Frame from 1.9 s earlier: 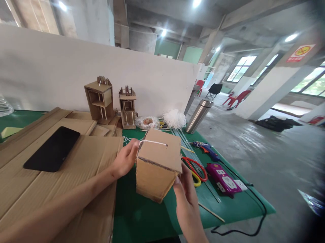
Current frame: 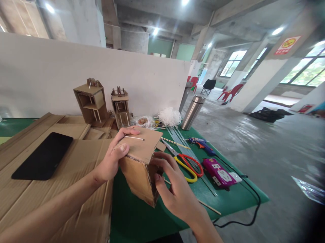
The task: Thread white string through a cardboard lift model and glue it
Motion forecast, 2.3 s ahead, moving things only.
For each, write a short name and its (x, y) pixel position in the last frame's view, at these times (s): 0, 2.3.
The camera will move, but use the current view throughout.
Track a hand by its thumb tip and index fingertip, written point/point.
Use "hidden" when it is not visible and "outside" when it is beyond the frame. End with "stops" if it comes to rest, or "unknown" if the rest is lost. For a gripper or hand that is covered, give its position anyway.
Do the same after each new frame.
cardboard lift model: (141, 165) (154, 172)
white string: (133, 138) (120, 145)
left hand: (128, 144)/(138, 136) (141, 154)/(156, 134)
right hand: (156, 176)/(149, 166) (174, 222)/(188, 179)

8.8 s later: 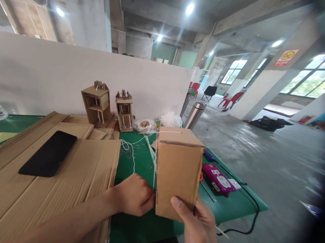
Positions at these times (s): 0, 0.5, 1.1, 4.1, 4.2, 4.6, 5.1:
cardboard lift model: (178, 174) (188, 164) (185, 168) (167, 160) (166, 159) (161, 160) (159, 161)
white string: (134, 167) (133, 168) (133, 170) (118, 149) stops
thin wooden stick: (219, 229) (219, 229) (219, 229) hidden hidden (181, 190) (183, 194)
left hand: (152, 198)/(142, 204) (154, 193)/(142, 203) (154, 200)/(144, 208) (155, 182)/(155, 151) (160, 187)/(154, 147) (152, 181)/(148, 148) (149, 183)/(146, 150)
right hand: (173, 197)/(172, 185) (190, 181)/(188, 164) (195, 185)/(191, 179) (169, 180)/(166, 175) (170, 183)/(168, 173) (184, 191)/(180, 195) (169, 161)/(167, 160)

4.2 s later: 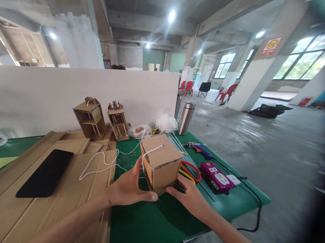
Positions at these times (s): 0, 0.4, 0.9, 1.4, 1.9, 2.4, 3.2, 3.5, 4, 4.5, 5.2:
cardboard lift model: (160, 165) (154, 167) (153, 167) (157, 166) stops
white string: (111, 161) (111, 161) (111, 161) (111, 161) (114, 164) (111, 167) (111, 167) (112, 167) stops
left hand: (155, 195)/(148, 155) (146, 189)/(142, 156) (143, 192)/(140, 158) (148, 191)/(144, 159) (143, 183)/(144, 174) (133, 164)/(131, 181) (137, 174)/(129, 184) (137, 176)/(130, 185) (138, 177)/(133, 187) stops
right hand: (166, 188)/(164, 179) (183, 195)/(180, 200) (164, 166)/(163, 165) (170, 179)/(160, 149) (164, 180)/(160, 150) (166, 182)/(157, 150) (166, 181)/(158, 152) (166, 181)/(158, 152) (166, 181)/(159, 148) stops

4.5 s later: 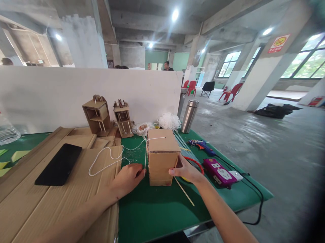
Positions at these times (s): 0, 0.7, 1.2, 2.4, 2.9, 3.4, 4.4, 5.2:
cardboard lift model: (162, 158) (163, 158) (161, 157) (161, 156) (146, 156) (146, 152) stops
white string: (122, 158) (121, 158) (118, 158) (100, 160) stops
left hand: (142, 170)/(139, 179) (142, 171)/(140, 179) (136, 162)/(140, 169) (151, 186)/(141, 151) (143, 169)/(134, 144) stops
right hand: (171, 171)/(162, 143) (169, 171)/(163, 144) (167, 167)/(166, 144) (162, 155)/(172, 145) (156, 151)/(161, 144) (150, 158)/(151, 150) (150, 158)/(150, 152) (151, 158)/(151, 153)

